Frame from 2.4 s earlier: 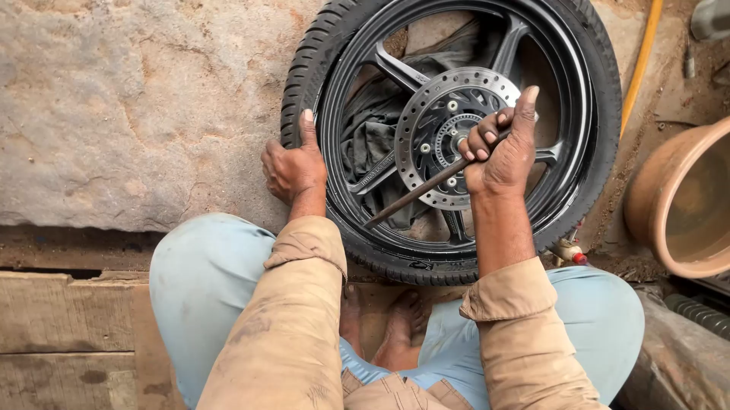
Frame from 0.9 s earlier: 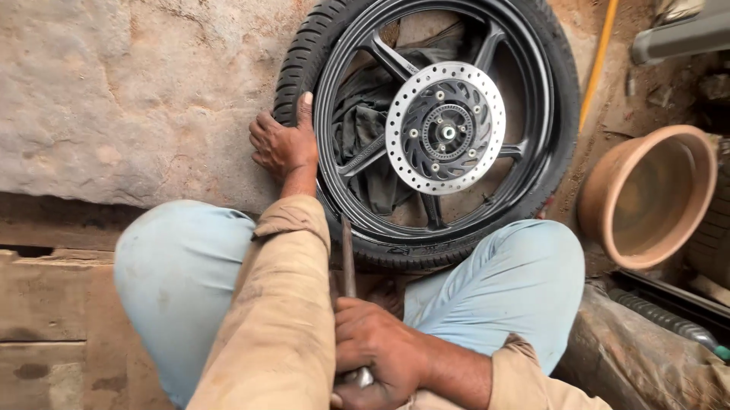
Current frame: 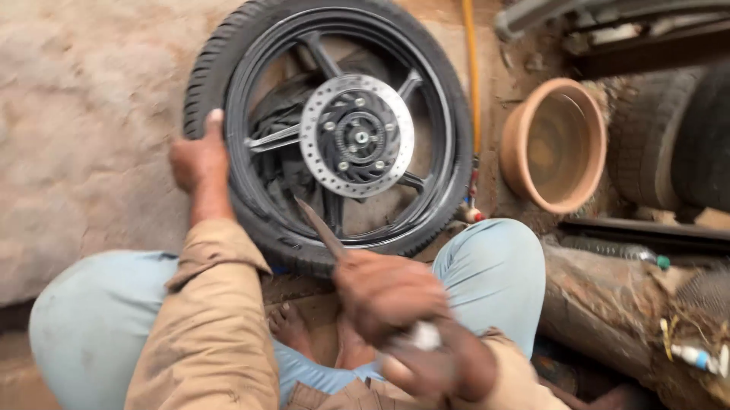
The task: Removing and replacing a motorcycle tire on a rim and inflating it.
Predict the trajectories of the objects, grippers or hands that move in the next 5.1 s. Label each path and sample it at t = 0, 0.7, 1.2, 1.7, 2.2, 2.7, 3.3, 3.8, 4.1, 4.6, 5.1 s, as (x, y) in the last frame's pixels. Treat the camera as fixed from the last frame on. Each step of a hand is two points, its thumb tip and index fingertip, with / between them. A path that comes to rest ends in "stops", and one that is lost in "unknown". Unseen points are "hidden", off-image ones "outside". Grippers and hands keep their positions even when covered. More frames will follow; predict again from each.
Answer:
black motorcycle wheel with tire and brake disc: (356, 137) (346, 131) (342, 125) (323, 122) (324, 121) (328, 118) (333, 116) (340, 136) (342, 128) stops
steel tire lever: (348, 260) (521, 190) (504, 206) (538, 284) (528, 282) (527, 283) (542, 253) (559, 151) (531, 136) (513, 122) (489, 103)
small white bottle with red cap: (471, 214) (471, 214) (471, 214) (506, 247) (514, 265) (514, 265) (514, 265) (514, 265) hidden hidden hidden
left hand: (219, 113)/(183, 144) (209, 84)/(161, 101) (202, 79)/(152, 101) (201, 88)/(186, 104) (197, 89)/(172, 105) (205, 84)/(170, 97) (188, 89)/(137, 78) (194, 79)/(152, 98) (197, 58)/(154, 91) (213, 58)/(171, 98) (222, 60)/(173, 97)
right hand: (387, 370)/(385, 344) (501, 187)/(510, 181) (489, 209)/(498, 212) (528, 249)/(534, 257) (517, 271)/(521, 280) (514, 269)/(515, 277) (544, 204)/(546, 213) (659, 130)/(614, 133) (627, 105)/(595, 115) (570, 88)/(554, 96) (509, 66)/(499, 75)

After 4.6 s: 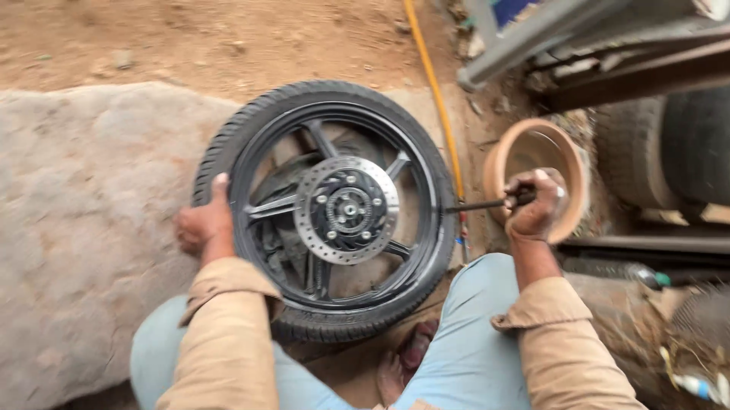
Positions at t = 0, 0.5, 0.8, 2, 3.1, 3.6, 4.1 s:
steel tire lever: (497, 204) (470, 197) (443, 191) (333, 229) (300, 310) (273, 343) (344, 315)
left hand: (224, 177)/(191, 212) (231, 180)/(193, 215) (228, 189)/(188, 226) (221, 176)/(207, 206) (233, 180)/(199, 218) (234, 181)/(210, 220) (219, 223)/(181, 243)
right hand: (544, 173)/(532, 178) (483, 165)/(476, 170) (424, 177)/(430, 185) (381, 168)/(376, 184) (311, 388)/(343, 366) outside (341, 365)/(343, 347)

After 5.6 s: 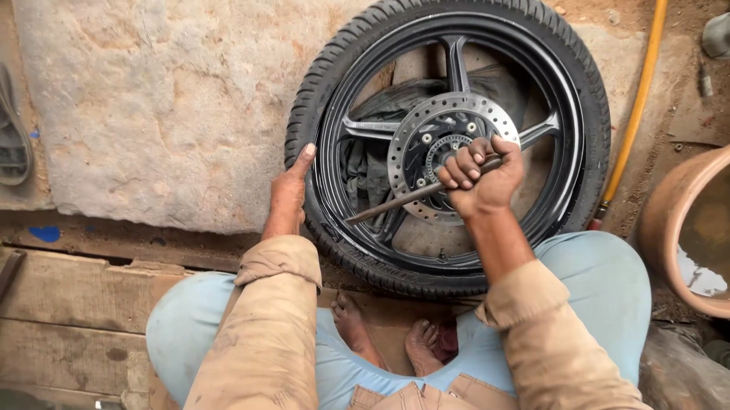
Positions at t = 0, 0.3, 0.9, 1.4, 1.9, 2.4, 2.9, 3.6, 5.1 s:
black motorcycle wheel with tire and brake disc: (454, 157) (450, 164) (466, 169) (474, 184) (477, 188) (476, 209) (459, 249) (494, 219) (490, 195)
steel tire lever: (424, 191) (390, 231) (339, 305) (400, 273) (416, 271) (409, 263) (396, 298) (408, 263) (416, 260)
left hand: (313, 148)/(294, 172) (313, 151)/(297, 168) (321, 145)/(296, 165) (326, 140)/(310, 153) (330, 126)/(306, 139) (322, 162)/(285, 172) (380, 225)/(310, 224) (366, 194)/(303, 193) (340, 97)/(303, 104)
right hand: (497, 134)/(485, 159) (436, 213)/(423, 230) (299, 387)/(335, 373) (446, 274)/(434, 270) (483, 274)/(462, 282) (488, 275)/(470, 280) (472, 311)/(456, 317) (458, 283)/(447, 281) (460, 289)/(438, 270)

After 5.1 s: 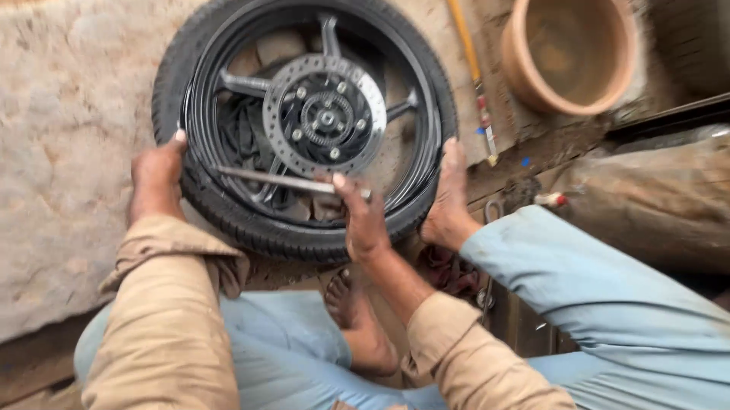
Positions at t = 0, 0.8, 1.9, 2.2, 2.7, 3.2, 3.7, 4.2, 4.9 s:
black motorcycle wheel with tire and brake disc: (324, 118) (323, 141) (318, 142) (324, 150) (289, 134) (322, 144) (323, 143) (326, 140) (328, 139)
steel tire lever: (291, 182) (286, 182) (268, 170) (229, 196) (135, 231) (116, 237) (279, 126) (321, 169) (306, 162)
left hand: (185, 134)/(161, 163) (316, 289)/(295, 290) (206, 191)/(202, 207) (203, 184)/(191, 208) (79, 256)/(148, 209) (183, 182)/(194, 195) (197, 183)/(193, 203) (198, 185)/(195, 198) (200, 183)/(191, 204)
right hand: (335, 180)/(318, 186) (326, 161)/(317, 168) (328, 120)/(322, 135) (255, 146)/(262, 170) (56, 268)/(99, 270) outside/(45, 303) (345, 40)/(320, 80) (374, 97)/(365, 117) (358, 84)/(337, 116)

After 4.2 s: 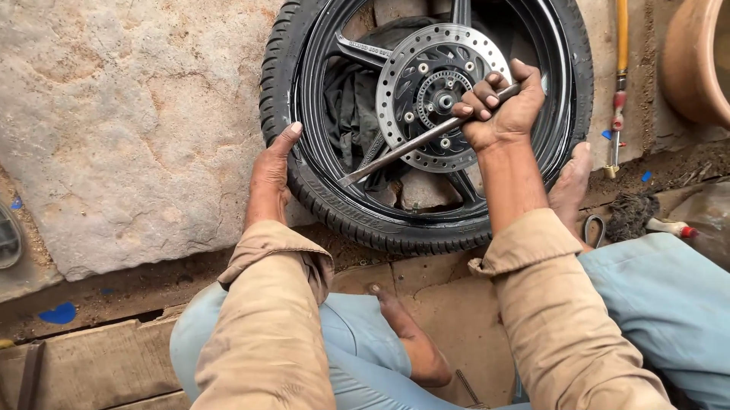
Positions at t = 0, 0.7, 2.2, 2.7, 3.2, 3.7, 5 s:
black motorcycle wheel with tire and brake disc: (444, 100) (445, 99) (436, 117) (446, 99) (452, 87) (439, 88) (436, 87)
steel tire lever: (431, 134) (428, 133) (353, 285) (316, 246) (312, 216) (305, 194) (410, 113)
left hand: (301, 128)/(290, 135) (303, 127)/(286, 140) (293, 139)/(290, 139) (309, 124)/(293, 140) (294, 129)/(282, 148) (306, 141)/(303, 156) (298, 149)/(301, 160)
right hand: (520, 59)/(502, 83) (518, 48)/(480, 86) (320, 290)/(319, 278) (241, 307)/(264, 298) (215, 292)/(265, 288) (204, 264)/(225, 221) outside/(426, 32)

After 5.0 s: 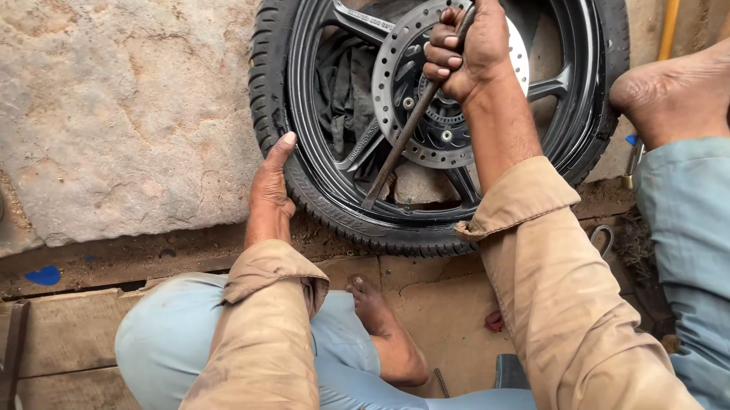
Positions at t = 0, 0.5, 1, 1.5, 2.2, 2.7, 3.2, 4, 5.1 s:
black motorcycle wheel with tire and brake disc: (451, 87) (443, 92) (446, 98) (447, 95) (438, 80) (439, 82) (450, 84) (448, 73) (444, 54)
steel tire lever: (419, 110) (411, 144) (413, 249) (366, 310) (360, 329) (365, 333) (385, 369) (590, 70) (550, 48)
left hand: (291, 138)/(297, 142) (294, 142)/(298, 141) (298, 143)/(298, 144) (299, 147)/(297, 151) (290, 143)/(307, 177) (293, 150)/(306, 185) (300, 153)/(313, 188) (282, 99)/(272, 144) (275, 84)/(282, 126)
right hand: outside/(449, 18) (464, 21)/(431, 65) (396, 243)/(376, 238) (327, 389)/(345, 379) outside/(355, 408) outside/(353, 403) outside outside outside

